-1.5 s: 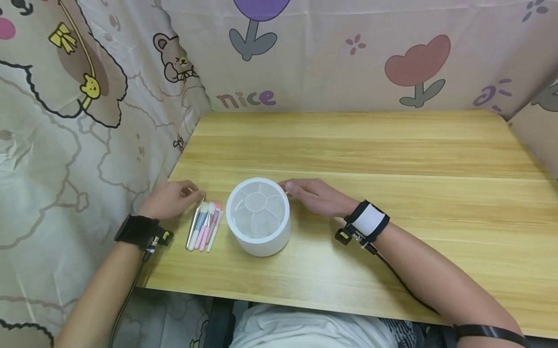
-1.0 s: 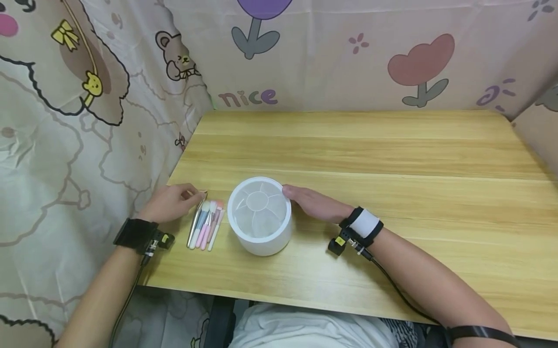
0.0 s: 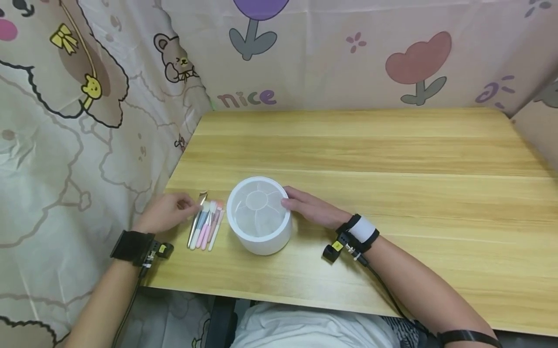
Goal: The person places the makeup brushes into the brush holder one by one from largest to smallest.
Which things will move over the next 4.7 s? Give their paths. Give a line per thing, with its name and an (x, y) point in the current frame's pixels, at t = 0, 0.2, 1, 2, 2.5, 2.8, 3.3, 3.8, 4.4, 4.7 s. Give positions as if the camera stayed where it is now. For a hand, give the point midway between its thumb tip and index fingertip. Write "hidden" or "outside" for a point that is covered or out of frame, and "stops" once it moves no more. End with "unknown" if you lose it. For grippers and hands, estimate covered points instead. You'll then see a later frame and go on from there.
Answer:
gold flat makeup brush: (195, 218) (195, 218) (196, 219) (192, 219) (189, 217) (186, 215) (199, 186) (210, 159) (213, 146) (220, 153)
left hand: (199, 210) (200, 212) (200, 213) (200, 212) (195, 212) (193, 207) (201, 181) (209, 153) (213, 143) (222, 152)

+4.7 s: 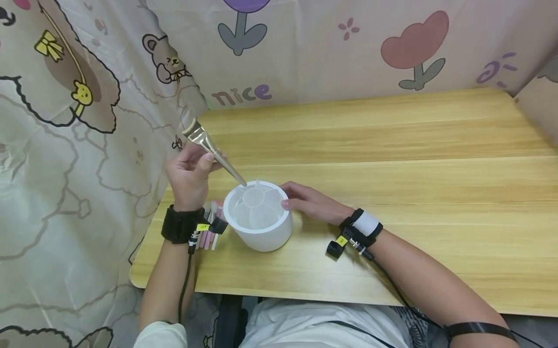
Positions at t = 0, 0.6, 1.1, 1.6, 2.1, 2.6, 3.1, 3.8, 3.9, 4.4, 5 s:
gold flat makeup brush: (214, 152) (236, 168) (242, 176) (242, 177) (241, 179) (244, 179) (245, 180) (249, 183) (250, 183) (254, 179) (254, 179)
left hand: (215, 150) (238, 168) (244, 175) (244, 177) (244, 176) (245, 176) (246, 175) (247, 174) (247, 174) (245, 172) (241, 169)

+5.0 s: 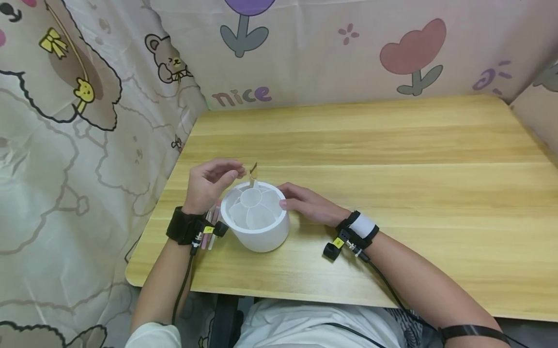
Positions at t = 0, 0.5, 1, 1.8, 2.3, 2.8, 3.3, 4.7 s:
left hand: (240, 169) (241, 168) (237, 165) (237, 163) (233, 168) (225, 174) (213, 182) (205, 202)

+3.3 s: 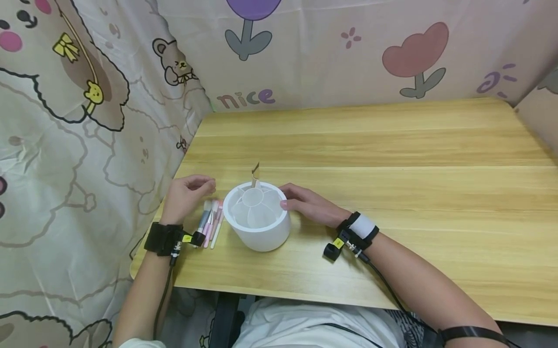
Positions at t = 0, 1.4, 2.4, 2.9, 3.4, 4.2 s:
blue and white makeup brush: (204, 220) (204, 220) (204, 225) (198, 224) (198, 219) (195, 200)
left hand: (215, 182) (207, 202) (210, 210) (207, 210) (205, 204) (195, 184)

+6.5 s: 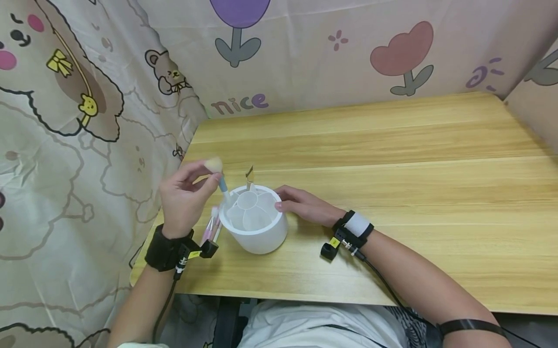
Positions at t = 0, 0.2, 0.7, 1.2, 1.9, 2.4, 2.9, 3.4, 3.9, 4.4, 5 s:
blue and white makeup brush: (221, 182) (223, 184) (225, 190) (227, 194) (229, 198) (232, 200) stops
left hand: (218, 170) (219, 172) (222, 182) (224, 186) (226, 193) (226, 193) (222, 192) (217, 190) (212, 189) (207, 189) (208, 197)

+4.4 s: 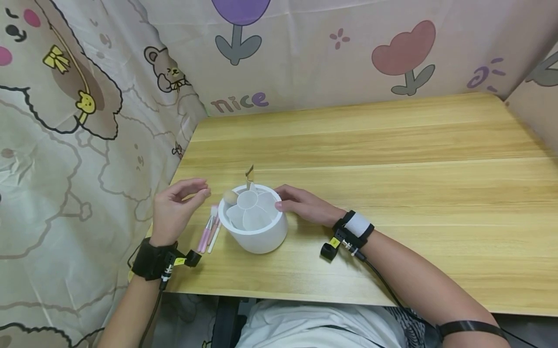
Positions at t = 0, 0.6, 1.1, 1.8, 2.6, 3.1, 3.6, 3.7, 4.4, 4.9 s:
pink-tipped pink makeup brush: (208, 229) (208, 229) (208, 229) (208, 229) (206, 230) (205, 231) (202, 227) (201, 227) (199, 215) (198, 202)
left hand: (206, 189) (207, 196) (208, 204) (211, 212) (211, 219) (212, 219) (210, 217) (210, 216) (203, 204) (192, 196)

